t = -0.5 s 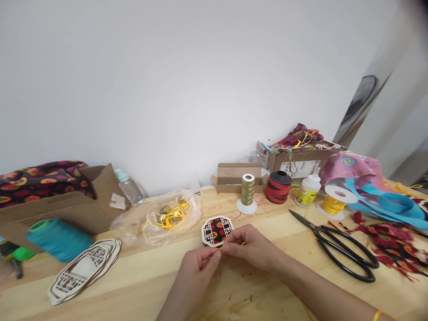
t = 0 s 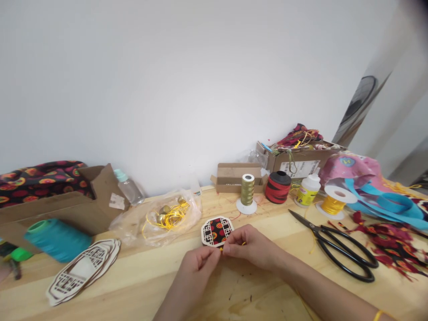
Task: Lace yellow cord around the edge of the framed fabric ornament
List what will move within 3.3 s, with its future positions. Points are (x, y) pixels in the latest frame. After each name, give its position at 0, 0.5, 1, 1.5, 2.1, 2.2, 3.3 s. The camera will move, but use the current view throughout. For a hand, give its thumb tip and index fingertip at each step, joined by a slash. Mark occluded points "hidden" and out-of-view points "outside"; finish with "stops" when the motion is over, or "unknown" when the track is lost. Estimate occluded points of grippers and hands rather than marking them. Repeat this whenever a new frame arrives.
long yellow cord: (221, 250) (221, 250) (222, 248) (221, 250) (231, 244) (231, 245) (217, 243)
left hand: (224, 249)/(225, 267) (222, 248)/(223, 269) (224, 251)/(226, 265) (224, 253)/(226, 267) (220, 244)/(226, 240) (220, 244)/(225, 240) (220, 243)/(224, 248)
right hand: (224, 249)/(225, 257) (224, 250)/(223, 258) (224, 248)/(225, 255) (224, 251)/(226, 258) (233, 244)/(223, 243) (232, 245)/(223, 242) (224, 248)/(219, 249)

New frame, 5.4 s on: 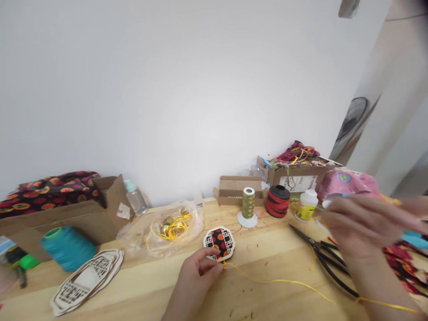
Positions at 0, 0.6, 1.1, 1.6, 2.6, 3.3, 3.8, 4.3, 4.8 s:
long yellow cord: (281, 281) (224, 268) (227, 269) (235, 258) (237, 270) (237, 270) (237, 271) (238, 265) (239, 265)
left hand: (225, 263)/(221, 254) (226, 270)/(224, 269) (222, 269)/(219, 276) (221, 266)/(223, 265) (224, 266)/(227, 280) (224, 259)/(227, 278) (224, 261)/(226, 279) (222, 260)/(226, 273) (224, 261)/(227, 278)
right hand: (362, 193)/(338, 228) (231, 278)/(228, 277) (237, 269)/(234, 273) (234, 250)/(235, 254) (228, 247)/(230, 249) (231, 244)/(233, 249) (230, 244)/(233, 248) (232, 237)/(235, 241) (230, 239)/(233, 244)

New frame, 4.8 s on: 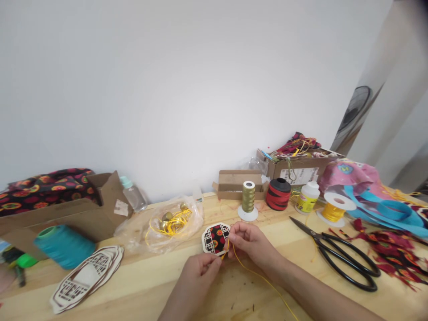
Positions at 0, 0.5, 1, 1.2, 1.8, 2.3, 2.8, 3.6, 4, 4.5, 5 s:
long yellow cord: (239, 259) (241, 257) (229, 250) (223, 255) (221, 257) (225, 255) (221, 254) stops
left hand: (224, 256)/(228, 272) (223, 257)/(225, 272) (223, 256)/(224, 277) (223, 255)/(225, 274) (220, 252)/(228, 265) (219, 251)/(224, 270) (222, 253)/(231, 255) (225, 256)/(230, 271) (223, 255)/(227, 273) (224, 254)/(226, 274) (220, 255)/(214, 274)
right hand: (230, 234)/(233, 238) (230, 231)/(235, 236) (223, 255)/(224, 255) (225, 251)/(224, 256) (225, 258)/(223, 264) (223, 259)/(224, 263) (224, 252)/(223, 261) (225, 248)/(223, 257) (226, 248)/(224, 256) (227, 245)/(224, 254) (225, 255)/(224, 262)

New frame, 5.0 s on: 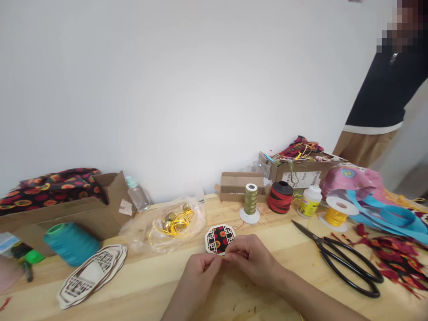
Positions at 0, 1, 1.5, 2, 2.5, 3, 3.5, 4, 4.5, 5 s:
left hand: (222, 256)/(216, 275) (224, 254)/(228, 270) (224, 255)/(228, 271) (224, 255)/(227, 272) (224, 253)/(226, 275) (216, 253)/(222, 263) (215, 251)/(226, 259) (216, 250)/(228, 261) (216, 252)/(225, 269) (220, 253)/(232, 265)
right hand: (227, 256)/(226, 264) (229, 250)/(226, 258) (228, 249)/(227, 257) (228, 248)/(226, 256) (226, 256)/(226, 262) (233, 250)/(233, 255) (239, 241)/(235, 232) (226, 254)/(220, 258) (228, 254)/(222, 257) (228, 252)/(222, 253)

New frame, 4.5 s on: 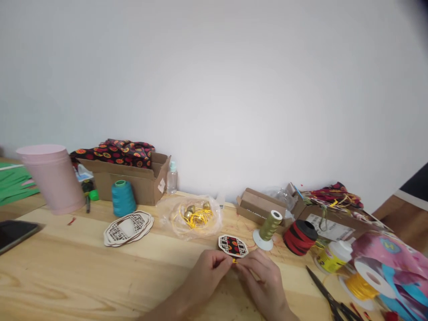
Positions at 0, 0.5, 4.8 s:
wood-framed fabric ornament: (233, 246) (234, 245) (234, 255)
long yellow cord: (234, 261) (235, 261) (235, 274)
left hand: (233, 258)/(235, 277) (236, 261)/(242, 277) (240, 275)/(244, 281)
right hand: (241, 266)/(235, 265) (242, 263)/(236, 261) (258, 282)/(250, 261)

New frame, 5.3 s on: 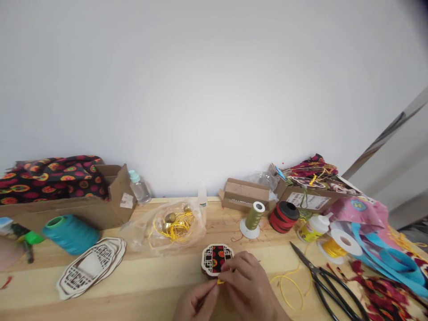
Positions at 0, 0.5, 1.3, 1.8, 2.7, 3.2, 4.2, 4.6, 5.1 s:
long yellow cord: (220, 282) (219, 280) (220, 275) stops
right hand: (231, 281)/(220, 280) (229, 281)/(224, 286) (227, 278)/(224, 285) (224, 279)/(218, 278) (227, 282)/(218, 282) (229, 280)/(219, 282) (226, 273)/(220, 282) (227, 270)/(222, 281) (228, 274)/(226, 283)

